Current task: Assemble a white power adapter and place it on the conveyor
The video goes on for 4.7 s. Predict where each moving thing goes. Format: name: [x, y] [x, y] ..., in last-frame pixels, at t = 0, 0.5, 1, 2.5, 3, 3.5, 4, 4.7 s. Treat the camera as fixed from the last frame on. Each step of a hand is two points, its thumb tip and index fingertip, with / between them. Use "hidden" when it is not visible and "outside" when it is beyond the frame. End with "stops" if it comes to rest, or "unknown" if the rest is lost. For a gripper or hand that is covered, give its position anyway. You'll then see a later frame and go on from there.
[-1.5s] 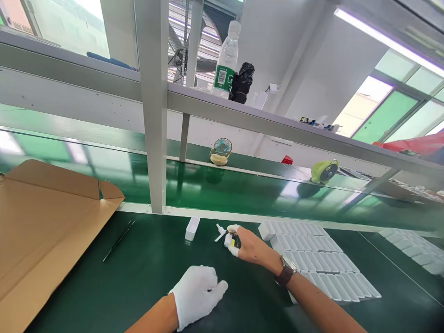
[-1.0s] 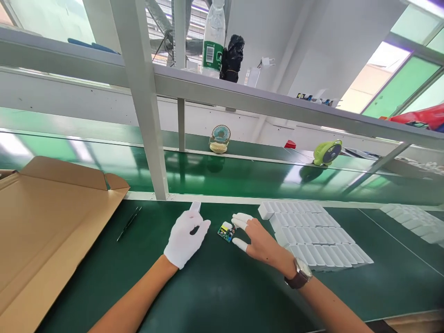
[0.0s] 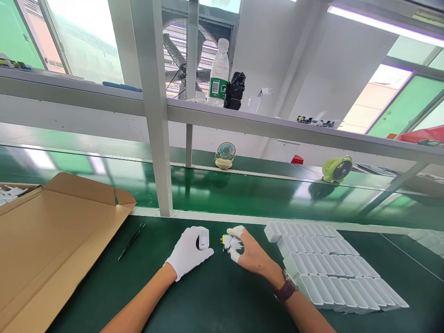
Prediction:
white adapter housing: [203, 240] [208, 248] [208, 248] [209, 254] stops
circuit board with white plug end: [230, 243] [230, 247] [233, 243] [223, 252] stops
left hand: [209, 250]/[206, 233] [212, 258]/[209, 239] [212, 257]/[210, 238] [211, 260]/[217, 237] [212, 259]/[219, 239] stops
right hand: [236, 251]/[227, 233] [233, 257]/[232, 235] [236, 251]/[235, 233] [231, 266]/[226, 241] [230, 265]/[224, 242] [230, 266]/[222, 244] [229, 266]/[222, 245] [228, 271]/[224, 243]

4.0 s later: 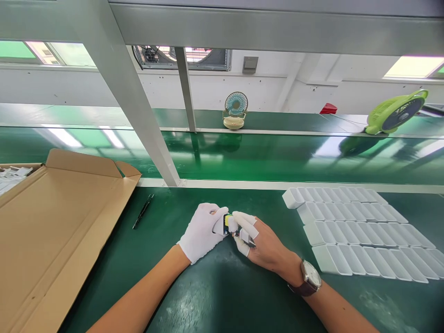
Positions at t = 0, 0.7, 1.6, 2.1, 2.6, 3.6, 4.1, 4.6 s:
circuit board with white plug end: [233, 225] [233, 226] [233, 226] [233, 228] [233, 230] [219, 220] [217, 219] [217, 215]
left hand: [225, 227]/[228, 210] [223, 228]/[228, 211] [226, 231]/[230, 211] [228, 234]/[230, 213] [227, 238]/[232, 213] [224, 221]/[227, 213] [225, 224]/[226, 208] [205, 207]/[218, 202]
right hand: [241, 236]/[231, 217] [239, 241]/[234, 216] [242, 238]/[231, 220] [242, 239]/[232, 216] [237, 239]/[230, 215] [236, 238]/[221, 228] [231, 236]/[225, 215] [232, 234]/[221, 226]

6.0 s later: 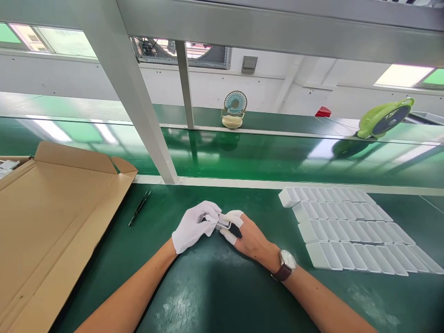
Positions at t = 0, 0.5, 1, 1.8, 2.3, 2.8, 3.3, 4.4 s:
white adapter housing: [223, 223] [226, 221] [224, 224] [227, 220] [227, 223] [226, 223] [229, 221] [233, 226]
circuit board with white plug end: [212, 219] [213, 219] [213, 220] [225, 201] [226, 208] [226, 206] [220, 214] [227, 208]
left hand: [218, 222]/[216, 222] [217, 220]/[213, 220] [216, 222]/[214, 221] [228, 227]/[230, 205] [230, 234]/[227, 205] [230, 231]/[229, 208] [204, 208]/[209, 199] [229, 220]/[229, 199]
right hand: [225, 232]/[220, 217] [226, 230]/[225, 211] [225, 230]/[219, 217] [235, 215]/[226, 216] [232, 216]/[225, 226] [233, 216]/[224, 220] [232, 226]/[229, 212] [233, 229]/[229, 213]

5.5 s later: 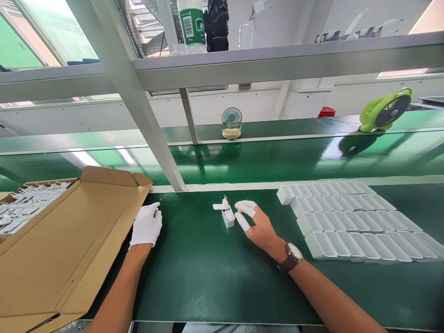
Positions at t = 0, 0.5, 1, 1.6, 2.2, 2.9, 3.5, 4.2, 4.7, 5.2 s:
circuit board with white plug end: [221, 204] [221, 204] [222, 207] [219, 218] [219, 218] [219, 218] [219, 218] [219, 218] [219, 213] [219, 217]
black tweezers: [159, 203] [228, 221] [250, 207] [247, 219] [243, 219] [243, 218] [249, 213] [249, 213] [238, 216] [201, 207]
left hand: [158, 210]/[160, 205] [231, 235]/[229, 214] [229, 225]/[221, 194] [228, 225]/[222, 215] [229, 225]/[222, 215] [229, 224]/[222, 215] [228, 224]/[222, 216] [228, 225]/[222, 215] [221, 224]/[226, 227] [201, 203]/[208, 208]
right hand: [240, 215]/[234, 206] [242, 219]/[231, 211] [242, 210]/[240, 203] [243, 221]/[237, 218] [239, 220]/[233, 214] [239, 219]/[233, 214] [243, 216]/[238, 213] [246, 216]/[240, 211] [241, 226]/[234, 213] [233, 225]/[235, 205]

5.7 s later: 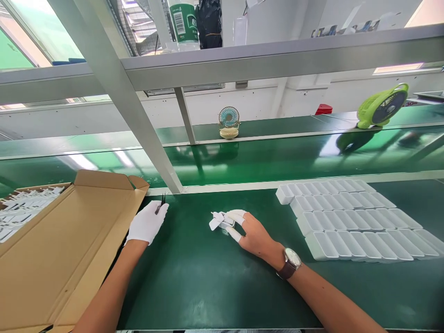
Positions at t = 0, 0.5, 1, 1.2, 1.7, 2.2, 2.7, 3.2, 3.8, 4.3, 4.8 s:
circuit board with white plug end: [216, 220] [216, 222] [216, 223] [216, 222] [225, 231] [232, 239] [232, 241] [232, 241] [231, 241] [218, 236] [216, 233]
black tweezers: [160, 205] [154, 208] [154, 211] stops
left hand: [167, 205]/[164, 212] [158, 211]/[154, 218] [175, 211]/[167, 202] [208, 236]/[205, 203] [228, 231]/[228, 224] [227, 237]/[231, 234] [225, 238]/[232, 238] [224, 239]/[233, 234] [224, 238]/[233, 234] [219, 233]/[221, 233] [219, 230]/[223, 228]
right hand: [230, 228]/[226, 216] [231, 228]/[224, 218] [231, 228]/[226, 214] [234, 224]/[232, 211] [253, 216]/[242, 213] [249, 240]/[237, 240] [247, 244]/[234, 244] [251, 237]/[242, 239] [250, 236]/[243, 239] [238, 229]/[227, 221] [232, 236]/[223, 222]

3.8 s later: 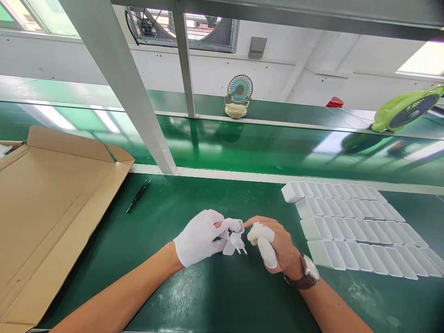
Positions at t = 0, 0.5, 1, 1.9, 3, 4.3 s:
white adapter housing: [235, 227] [225, 224] [226, 224] [224, 224] [231, 219] [223, 210]
circuit board with white plug end: [233, 242] [216, 233] [214, 229] [212, 228] [224, 205] [209, 213]
left hand: [222, 235]/[233, 232] [217, 228]/[219, 229] [217, 226]/[223, 225] [220, 229]/[220, 220] [227, 227]/[230, 204] [218, 206]/[216, 201]
right hand: [260, 243]/[251, 247] [241, 228]/[230, 218] [232, 234]/[224, 218] [230, 233]/[219, 221] [236, 215]/[228, 222] [238, 212]/[234, 202]

